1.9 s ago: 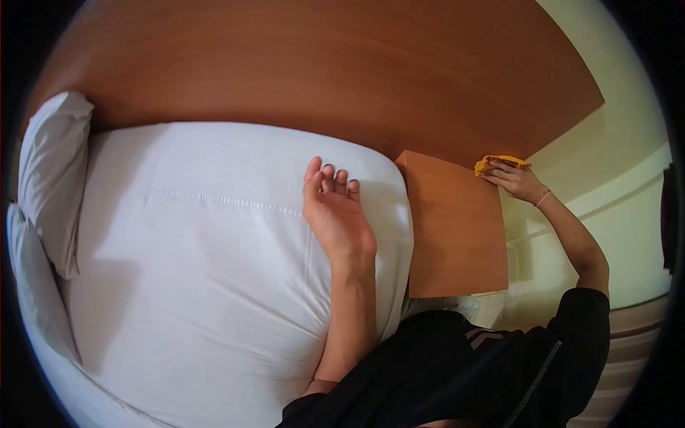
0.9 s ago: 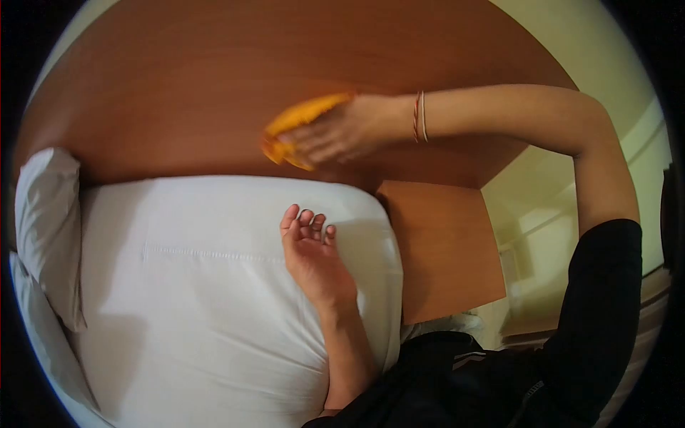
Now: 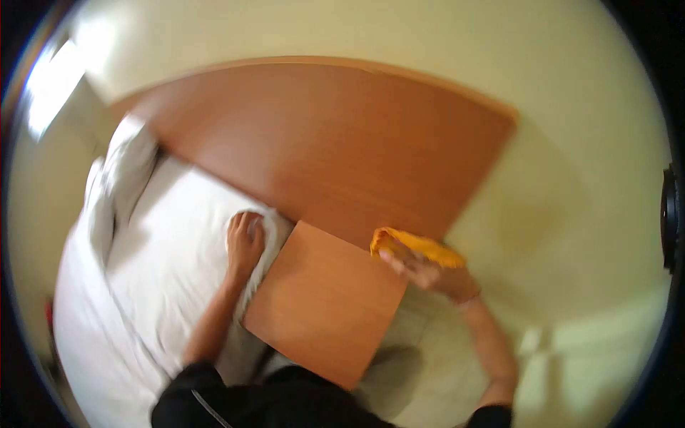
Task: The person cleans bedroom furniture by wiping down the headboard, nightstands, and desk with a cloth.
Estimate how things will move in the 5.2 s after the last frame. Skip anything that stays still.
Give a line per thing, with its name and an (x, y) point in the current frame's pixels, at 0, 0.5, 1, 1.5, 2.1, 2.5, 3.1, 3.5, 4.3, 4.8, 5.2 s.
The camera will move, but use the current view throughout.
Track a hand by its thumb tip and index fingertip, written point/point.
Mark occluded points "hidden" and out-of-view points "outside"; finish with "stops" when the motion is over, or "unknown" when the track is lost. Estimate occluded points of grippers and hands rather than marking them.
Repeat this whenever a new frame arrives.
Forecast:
orange cleaning cloth: (413, 245) (417, 245) (327, 365) (314, 341) (306, 325) (306, 325) (306, 325) (306, 325) outside outside hidden
white duvet: (91, 332) (91, 332) (91, 332) (133, 404) (111, 386) (114, 391) (100, 389) (137, 370) stops
left hand: (258, 225)/(258, 216) (254, 228)/(255, 218) (274, 275)/(270, 264) (198, 405)/(185, 404) outside outside outside/(152, 427) (191, 370)/(170, 347) unknown
right hand: (405, 255)/(384, 249) (421, 267)/(409, 264) (338, 351)/(322, 339) (320, 326)/(310, 309) (208, 396)/(217, 390) (213, 422)/(224, 425) (179, 407)/(176, 403) (270, 373)/(277, 362) outside outside unknown

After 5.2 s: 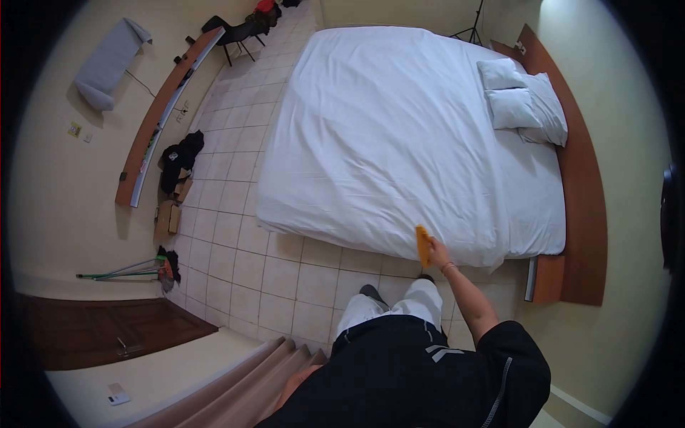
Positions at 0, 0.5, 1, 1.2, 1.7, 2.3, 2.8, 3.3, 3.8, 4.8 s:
orange cleaning cloth: (423, 245) (412, 262) (276, 169) (269, 175) (254, 186) (205, 119) (173, 108) (161, 108) (180, 77) (215, 31)
left hand: (326, 367)/(332, 371) (279, 325)/(288, 328) (219, 291)/(229, 296) (196, 287)/(205, 292) (141, 214)/(150, 215) (173, 142)/(178, 146) (166, 108)/(169, 109) (165, 103)/(160, 107) unknown
right hand: (429, 245)/(427, 243) (407, 264)/(412, 261) (273, 161)/(274, 164) (262, 169)/(265, 171) (248, 180)/(252, 181) (200, 114)/(203, 116) (176, 95)/(176, 96) (240, 93)/(245, 95) (237, 66)/(239, 70) (236, 44)/(235, 51)

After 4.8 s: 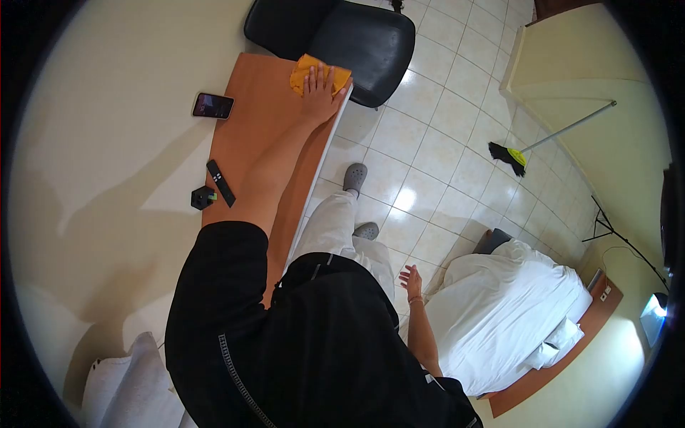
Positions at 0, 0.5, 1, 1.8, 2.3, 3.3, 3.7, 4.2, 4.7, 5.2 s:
orange cleaning cloth: (319, 77) (303, 145) (533, 144) (577, 193) (516, 241) (581, 274) (575, 268) (586, 292) (592, 300) (596, 295)
left hand: (344, 92)/(332, 68) (324, 158)/(313, 134) (526, 122)/(530, 130) (584, 180)/(576, 180) (581, 179)/(573, 178) (605, 211)/(601, 208) (613, 235)/(610, 232) (609, 274)/(606, 271) (602, 273)/(600, 272) (602, 282)/(602, 283)
right hand: (414, 264)/(404, 265) (437, 251)/(426, 252) (527, 226)/(519, 221) (581, 206)/(577, 200) (518, 247)/(513, 245) (584, 273)/(579, 275) (578, 267)/(574, 267) (585, 295)/(583, 295) (593, 296)/(594, 298) (600, 288)/(599, 290)

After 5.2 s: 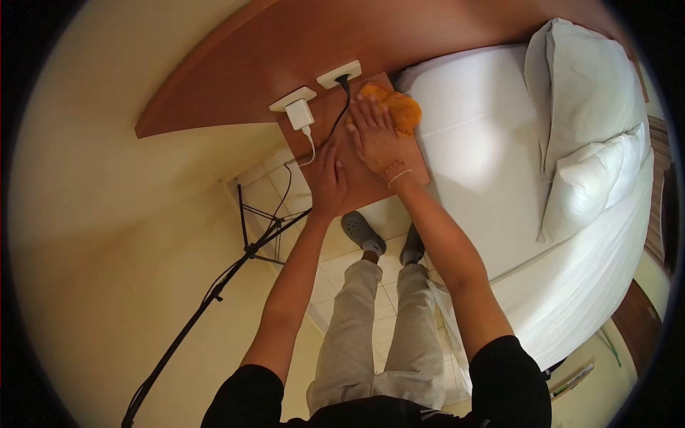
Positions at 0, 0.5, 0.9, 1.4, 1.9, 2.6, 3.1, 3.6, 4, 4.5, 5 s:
orange cleaning cloth: (392, 108) (363, 111) (364, 113) (377, 155) (370, 104) (366, 144) (393, 167) (374, 93) (398, 172) (391, 139) (361, 206)
left hand: (336, 161)/(335, 143) (324, 150)/(317, 135) (326, 151)/(322, 134) (330, 166)/(325, 148) (334, 169)/(318, 149) (324, 172)/(319, 149) (327, 171)/(322, 151) (331, 171)/(325, 151) (327, 171)/(325, 153) (325, 174)/(328, 156) (348, 202)/(347, 183)
right hand: (354, 130)/(353, 104) (360, 123)/(355, 100) (365, 120)/(356, 101) (377, 163)/(369, 147) (372, 112)/(372, 90) (361, 160)/(355, 138) (392, 174)/(392, 151) (371, 102)/(378, 77) (396, 181)/(400, 158) (389, 148)/(390, 123) (362, 198)/(355, 179)

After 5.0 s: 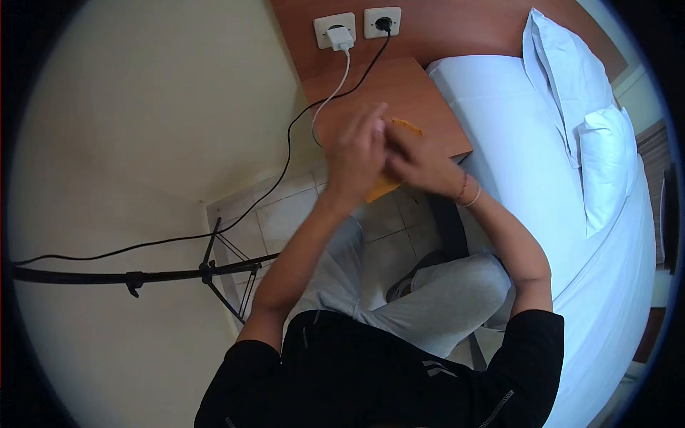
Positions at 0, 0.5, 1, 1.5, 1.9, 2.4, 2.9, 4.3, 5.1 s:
orange cleaning cloth: (390, 166) (429, 139) (432, 136) (403, 110) (420, 118) (413, 127) (368, 150) (336, 135) (331, 128)
left hand: (381, 126)/(381, 107) (439, 154)/(436, 125) (446, 155)/(451, 127) (423, 149)/(420, 130) (439, 139)/(439, 116) (434, 141)/(426, 112) (387, 161)/(377, 130) (368, 149)/(351, 116) (361, 135)/(344, 108)
right hand: (395, 144)/(386, 122) (489, 83)/(475, 81) (455, 97)/(443, 94) (432, 119)/(422, 104) (455, 102)/(446, 94) (482, 82)/(466, 80) (448, 99)/(438, 100) (357, 175)/(361, 121) (354, 159)/(355, 113)

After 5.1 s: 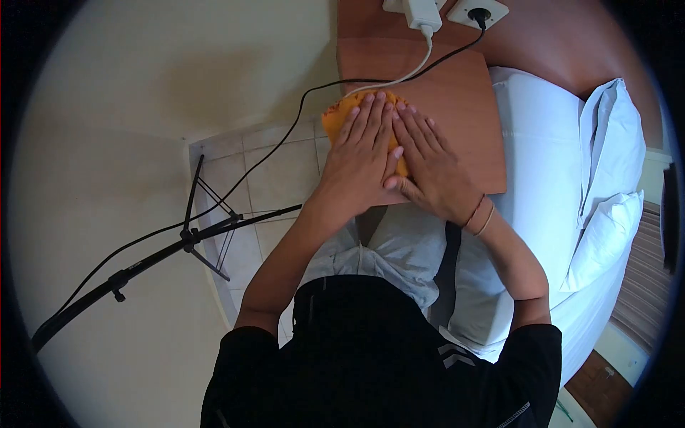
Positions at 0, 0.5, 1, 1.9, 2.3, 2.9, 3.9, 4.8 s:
orange cleaning cloth: (364, 128) (364, 67) (364, 55) (363, 58) (364, 54) (391, 55) (458, 58) (405, 163)
left hand: (399, 149)/(388, 105) (371, 75)/(358, 47) (356, 83)/(351, 67) (352, 85)/(351, 62) (367, 77)/(362, 47) (401, 80)/(395, 62) (406, 83)/(396, 64) (398, 89)/(393, 84)
right hand: (385, 182)/(400, 116) (362, 99)/(371, 51) (355, 101)/(355, 62) (350, 95)/(355, 52) (371, 88)/(376, 45) (405, 88)/(408, 50) (451, 77)/(462, 52) (391, 223)/(387, 173)

